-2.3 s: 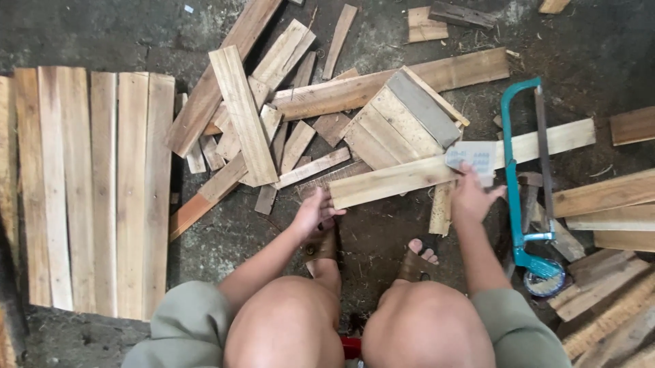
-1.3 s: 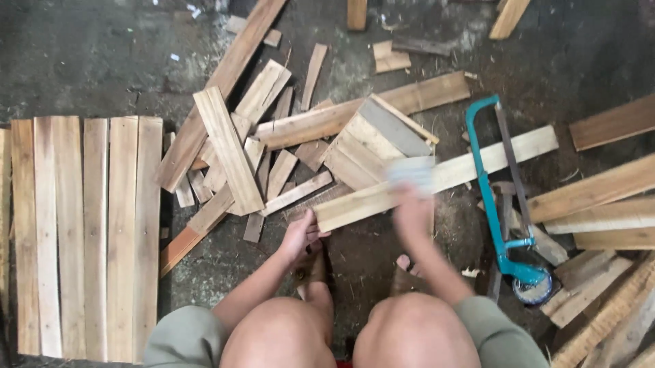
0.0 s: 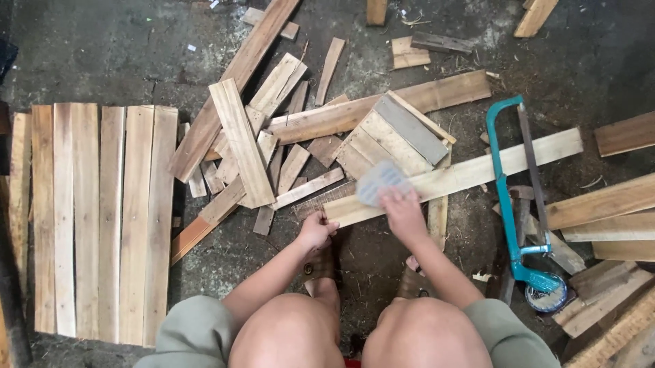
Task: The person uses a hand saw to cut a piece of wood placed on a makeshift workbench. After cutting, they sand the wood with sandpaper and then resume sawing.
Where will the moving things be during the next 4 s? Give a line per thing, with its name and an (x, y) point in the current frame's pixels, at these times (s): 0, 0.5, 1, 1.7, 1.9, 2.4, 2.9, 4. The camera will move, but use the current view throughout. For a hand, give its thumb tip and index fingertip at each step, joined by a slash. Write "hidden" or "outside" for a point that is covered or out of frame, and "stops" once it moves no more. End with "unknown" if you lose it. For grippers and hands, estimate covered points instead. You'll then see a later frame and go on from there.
sandpaper piece with printed grey back: (384, 185) (380, 201) (441, 173) (414, 181) (398, 185) (400, 183) (391, 192) (444, 169)
left hand: (335, 222)/(330, 219) (337, 206)/(334, 215) stops
right hand: (396, 198)/(388, 191) (396, 211)/(398, 208) (437, 194)/(448, 189) (418, 201)/(424, 190) (405, 200)/(430, 185) (406, 196)/(419, 188) (397, 206)/(406, 202) (439, 191)/(440, 186)

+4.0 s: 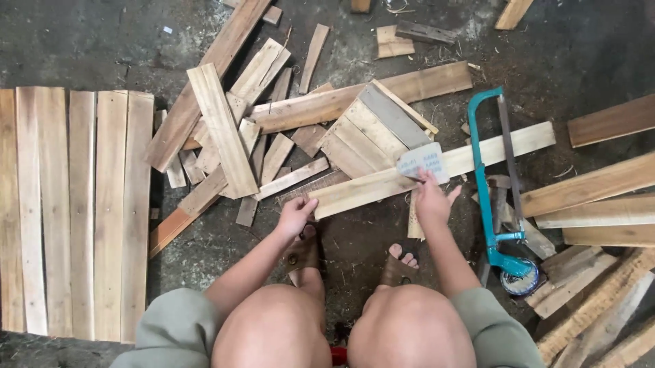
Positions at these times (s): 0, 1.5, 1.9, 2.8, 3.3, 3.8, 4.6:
sandpaper piece with printed grey back: (423, 165) (367, 193) (404, 178) (363, 200) (357, 207) (384, 190) (451, 195)
left hand: (316, 201)/(315, 208) (305, 195)/(308, 199) (302, 196)/(310, 200) (302, 211)/(308, 206) (298, 203)/(308, 203) (309, 206)/(312, 207) (320, 204)/(318, 205)
right hand: (418, 186)/(419, 181) (380, 205)/(377, 199) (401, 189)/(403, 191) (377, 217)/(369, 208) (371, 218)/(372, 212) (392, 205)/(391, 202) (446, 214)/(447, 205)

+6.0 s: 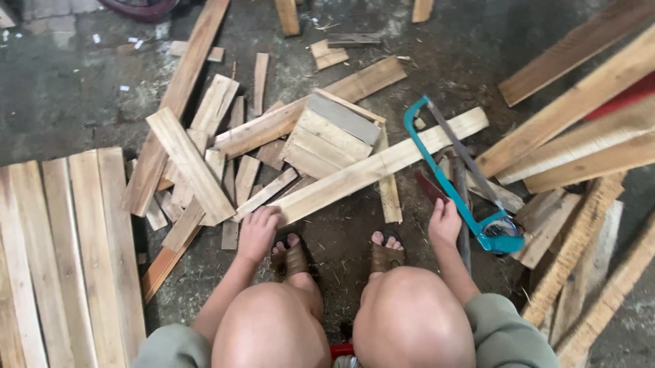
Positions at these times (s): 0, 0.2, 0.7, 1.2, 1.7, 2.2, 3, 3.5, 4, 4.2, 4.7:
sandpaper piece with printed grey back: (431, 189) (422, 177) (312, 206) (328, 200) (393, 163) (387, 161) (406, 167) (292, 217) (382, 165) (342, 183) (346, 184)
left hand: (275, 221)/(280, 215) (272, 226)/(277, 207) (266, 218)/(270, 219) (269, 222)/(270, 221) (270, 223)/(273, 223) (273, 225)/(277, 227) (272, 226)/(275, 224) (236, 221)/(278, 226) (239, 220)/(282, 224) stops
right hand: (440, 201)/(438, 198) (428, 188)/(427, 181) (324, 213)/(313, 212) (345, 200)/(354, 185) (373, 169)/(408, 167) (373, 176)/(379, 171) (392, 179)/(391, 170) (301, 222)/(290, 222) (375, 184)/(369, 175) (340, 201)/(331, 194) (359, 198)/(345, 194)

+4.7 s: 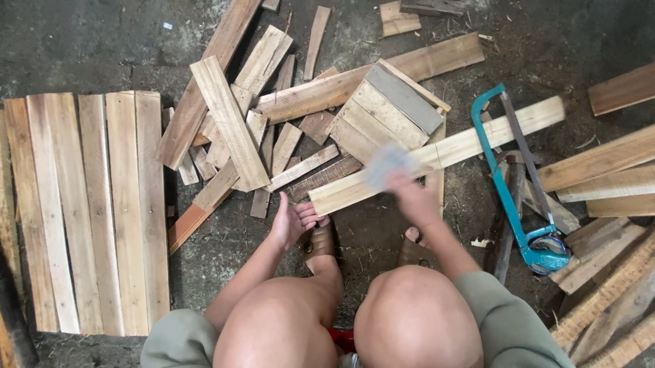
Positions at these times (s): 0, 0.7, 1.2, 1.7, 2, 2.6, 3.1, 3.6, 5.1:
long pale wooden plank: (438, 155) (440, 155) (435, 141) (432, 147) (438, 144) (438, 144) (461, 146) (433, 149) (464, 153)
sandpaper piece with printed grey back: (389, 168) (388, 182) (439, 190) (420, 164) (339, 137) (296, 132) stops
teal hacksaw: (503, 183) (503, 183) (503, 183) (503, 183) (503, 183) (503, 183) (507, 184) (495, 187) (556, 191)
left hand: (279, 190)/(315, 202) (318, 202)/(314, 207) (303, 170)/(301, 177) (299, 182)/(301, 189) (292, 190)/(300, 198) (241, 159)/(245, 156) (438, 160)/(419, 145) (408, 152)/(401, 140) (431, 176)/(426, 140)
right hand: (403, 188)/(389, 182) (399, 202)/(389, 196) (447, 208)/(443, 203) (436, 171)/(433, 167) (352, 145)/(348, 133) (474, 188)/(466, 183) (509, 233)/(529, 232) (511, 238)/(530, 246) (538, 276)/(534, 289)

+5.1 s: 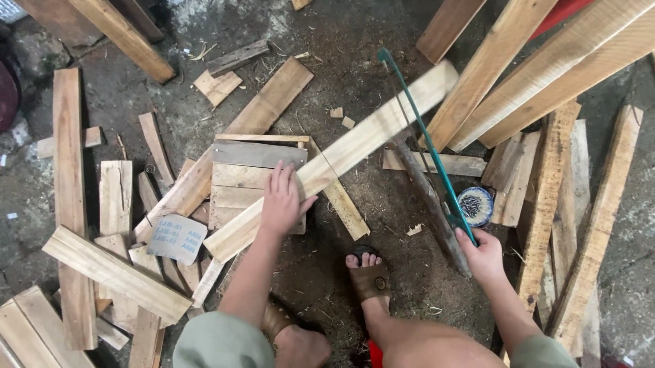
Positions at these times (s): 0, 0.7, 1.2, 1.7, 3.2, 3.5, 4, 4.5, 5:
long pale wooden plank: (334, 162) (327, 172) stops
teal hacksaw: (430, 148) (404, 145) (336, 151) (315, 151) (326, 172) stops
right hand: (456, 234)/(459, 248) (441, 230)/(445, 251) (380, 224)/(380, 242) (363, 221)/(367, 243) (386, 239)/(393, 267) (386, 236)/(394, 265) (386, 235)/(392, 260) (389, 235)/(394, 258) (388, 240)/(393, 265)

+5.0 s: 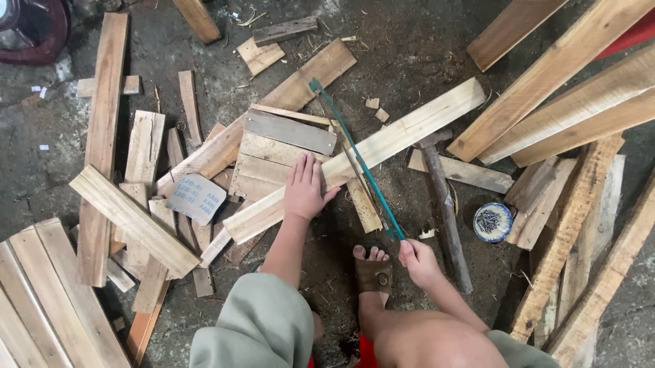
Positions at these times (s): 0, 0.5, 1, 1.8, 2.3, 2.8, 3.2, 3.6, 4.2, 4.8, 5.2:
long pale wooden plank: (356, 159) (358, 164) (354, 166) (350, 159) (353, 160) (353, 165) (363, 179) (367, 177) (363, 171) stops
teal hacksaw: (360, 159) (363, 161) (369, 168) (355, 157) (371, 164) (456, 145) (443, 144) (406, 152) (376, 152) (368, 154) (367, 155)
left hand: (340, 188)/(317, 160) (340, 190)/(317, 160) (338, 191)/(316, 163) (338, 190)/(313, 162) (338, 190)/(313, 164) (335, 193)/(317, 172) (334, 200)/(335, 189) (341, 214)/(343, 191) (343, 202)/(338, 176) (346, 199)/(331, 169) (345, 200)/(330, 168)
right hand: (405, 241)/(405, 265) (403, 245)/(402, 269) (409, 239)/(409, 265) (399, 236)/(401, 261) (416, 235)/(412, 260) (472, 245)/(461, 263) (469, 242)/(454, 261) (446, 241)/(436, 261) (422, 231)/(419, 253) (411, 229)/(411, 249) (406, 229)/(408, 250)

